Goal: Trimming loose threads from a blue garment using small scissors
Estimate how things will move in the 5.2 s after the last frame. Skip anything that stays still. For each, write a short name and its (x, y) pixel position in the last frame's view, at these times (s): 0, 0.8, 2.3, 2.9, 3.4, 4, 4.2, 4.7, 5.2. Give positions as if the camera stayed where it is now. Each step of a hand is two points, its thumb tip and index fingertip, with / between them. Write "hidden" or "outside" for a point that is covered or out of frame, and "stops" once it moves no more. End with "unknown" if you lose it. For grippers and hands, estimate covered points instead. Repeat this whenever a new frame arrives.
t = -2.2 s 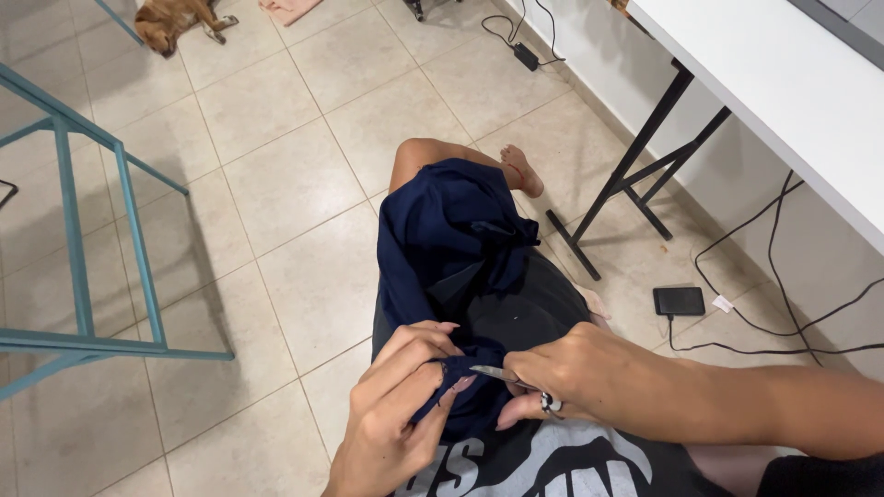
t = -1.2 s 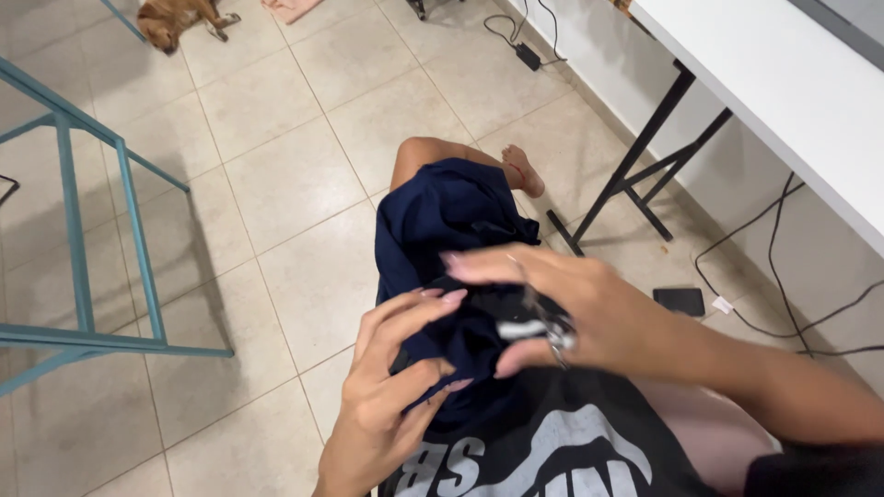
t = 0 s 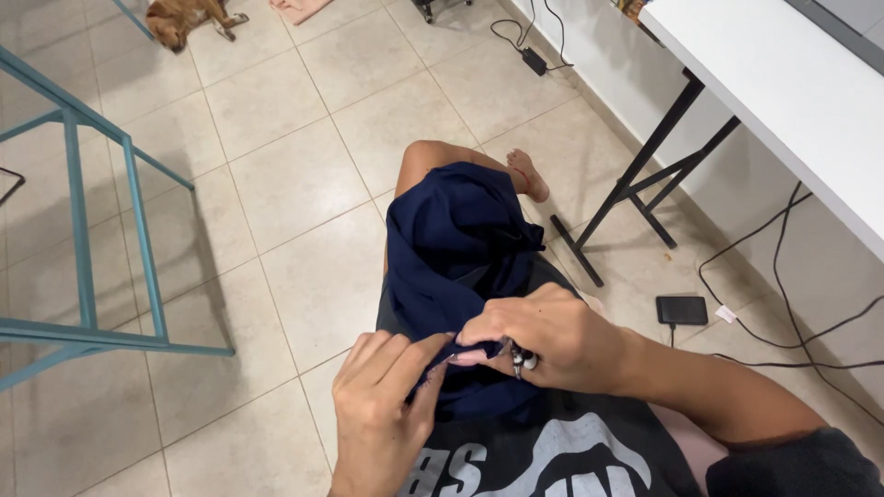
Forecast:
small scissors: (518, 353) (521, 312) (534, 325) (522, 389) (523, 390) (521, 388) (522, 393) (519, 387) (511, 388)
left hand: (443, 350)/(445, 339) (453, 354)/(450, 358) (461, 369)/(438, 381) (463, 372)/(432, 397) (469, 384)/(440, 403) (474, 393)/(440, 408) (478, 397)/(444, 412) (482, 389)/(451, 409) (488, 387)/(467, 401)
right hand: (460, 361)/(464, 343) (466, 335)/(467, 319) (531, 357)/(480, 292) (529, 442)/(552, 403) (520, 450)/(549, 401) (513, 406)/(546, 386) (511, 427)/(544, 391) (514, 402)/(539, 382) (501, 398)/(542, 384)

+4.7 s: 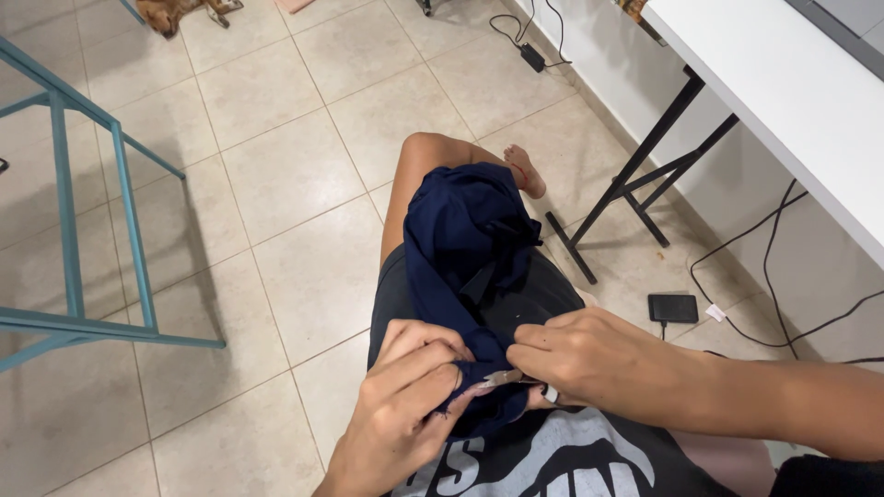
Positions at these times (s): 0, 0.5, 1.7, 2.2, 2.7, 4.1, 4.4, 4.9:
small scissors: (519, 380) (512, 381) (532, 305) (529, 320) (528, 336) (523, 381) (515, 383) (513, 375)
left hand: (485, 380)/(453, 400) (492, 378)/(469, 392) (478, 391)/(446, 401) (462, 371)/(443, 384) (486, 367)/(461, 396) (465, 364)/(436, 389) (461, 363)/(437, 385) (468, 367)/(443, 387)
right hand: (514, 395)/(540, 374) (502, 390)/(543, 376) (505, 389)/(442, 266) (477, 343)/(491, 325) (474, 367)/(495, 330) (522, 465)/(540, 385) (507, 451)/(537, 389) (502, 435)/(529, 379)

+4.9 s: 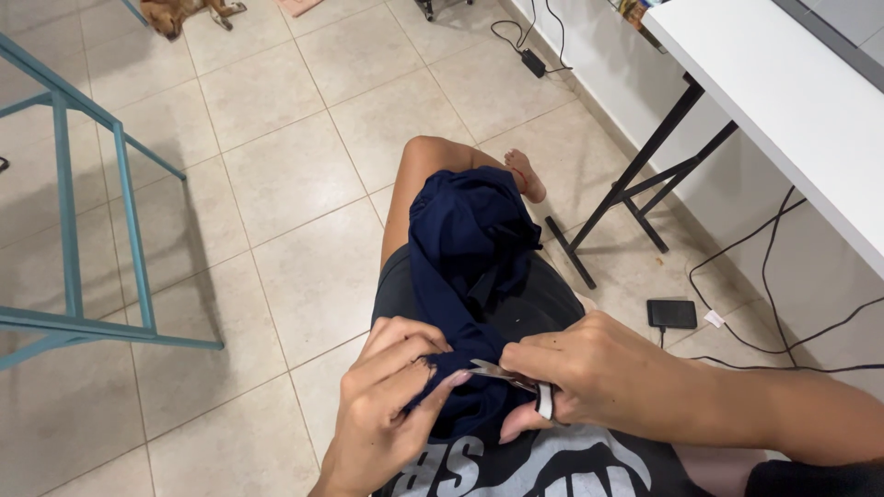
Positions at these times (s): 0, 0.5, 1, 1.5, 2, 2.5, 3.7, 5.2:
small scissors: (514, 380) (513, 380) (515, 383) (518, 384) (520, 395) (517, 392) (513, 396) (518, 324)
left hand: (469, 371)/(444, 391) (474, 380)/(451, 398) (476, 379)/(452, 397) (480, 387)/(444, 406) (476, 391)/(451, 403) (485, 390)/(464, 403) (452, 383)/(485, 394) (465, 359)/(452, 337)
right hand: (502, 439)/(529, 383) (512, 370)/(542, 382) (505, 400)/(534, 383) (534, 359)/(544, 377) (515, 397)/(550, 391) (518, 381)/(548, 389) (499, 420)/(548, 391) (473, 321)/(481, 317)

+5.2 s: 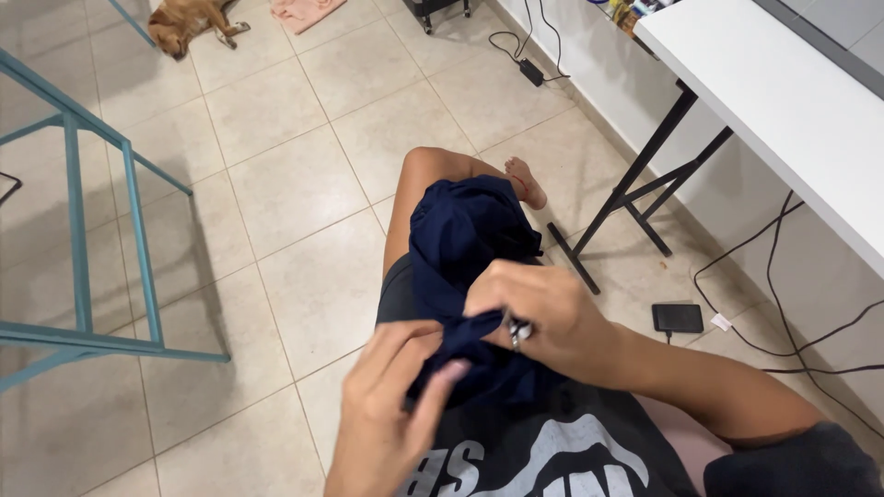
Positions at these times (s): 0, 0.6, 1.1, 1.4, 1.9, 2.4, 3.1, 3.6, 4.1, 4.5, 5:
navy blue garment: (449, 287) (445, 291) (455, 296) (438, 294) (466, 263) (454, 298) (456, 297) (459, 293) (457, 293) (461, 289) (452, 293)
small scissors: (514, 327) (523, 333) (519, 343) (486, 301) (464, 309) (572, 380) (516, 381) (510, 378) (509, 381) (516, 370) (525, 336)
left hand: (463, 364)/(450, 342) (438, 351)/(450, 350) (475, 374)/(453, 383) (490, 400)/(450, 427) (475, 385)/(469, 386) (458, 366)/(448, 369) (459, 367)/(454, 367) (470, 371)/(462, 374) (476, 381)/(472, 380) (496, 379)/(502, 381) (453, 373)/(451, 374)
right hand: (469, 325)/(478, 322) (467, 355)/(471, 332) (461, 359)/(492, 338) (456, 370)/(454, 325) (472, 352)/(419, 317) (548, 446)/(526, 345) (507, 445)/(500, 379) (497, 417)/(527, 380) (491, 397)/(534, 381) (495, 426)/(511, 363) (482, 381)/(500, 345)

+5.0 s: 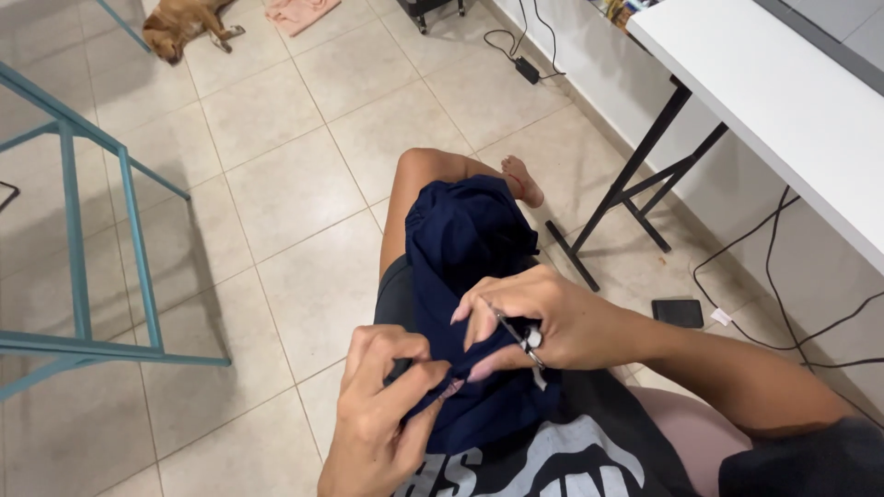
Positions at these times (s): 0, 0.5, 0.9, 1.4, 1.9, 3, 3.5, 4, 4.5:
navy blue garment: (445, 295) (450, 295) (439, 295) (439, 292) (452, 296) (457, 292) (457, 292) (465, 291) (463, 296)
small scissors: (518, 338) (518, 349) (507, 335) (500, 308) (509, 268) (516, 387) (513, 381) (533, 377) (529, 394)
left hand: (447, 376)/(445, 377) (492, 394)/(463, 366) (466, 364)/(441, 398) (475, 381)/(462, 383) (465, 365)/(421, 395) (452, 380)/(459, 383) (458, 383)/(464, 386) (490, 384)/(470, 387) (478, 387)/(475, 392)
right hand: (475, 384)/(494, 347) (463, 364)/(478, 348) (476, 409)/(455, 335) (458, 346)/(460, 322) (481, 309)/(457, 226) (515, 456)/(539, 406) (501, 389)/(549, 380) (521, 431)/(558, 374) (531, 453)/(558, 391)

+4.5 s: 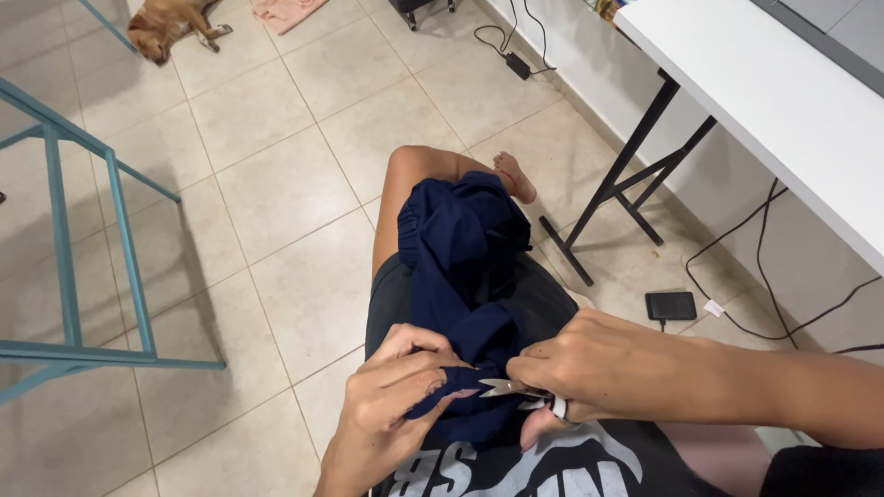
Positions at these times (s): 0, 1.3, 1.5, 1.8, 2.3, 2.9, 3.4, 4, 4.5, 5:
navy blue garment: (453, 293) (447, 292) (443, 293) (444, 292) (434, 285) (440, 286) (429, 295) (457, 276) (443, 296) (447, 295)
small scissors: (522, 389) (516, 393) (514, 396) (511, 391) (498, 335) (501, 347) (497, 338) (462, 307) (528, 299) (506, 389)
left hand: (469, 384)/(466, 389) (478, 393)/(462, 401) (476, 397)/(471, 399) (480, 391)/(478, 402) (444, 384)/(434, 385) (480, 389)/(428, 354) (450, 391)/(451, 384) (457, 379)/(438, 390) (453, 370)/(435, 390) (450, 371)/(431, 396)
right hand: (524, 448)/(551, 385) (514, 443)/(549, 390) (506, 435)/(545, 391) (499, 425)/(541, 387) (464, 400)/(463, 358) (447, 336)/(460, 337) (459, 382)/(460, 354) (437, 345)/(433, 330) (525, 340)/(470, 234) (507, 431)/(510, 385)

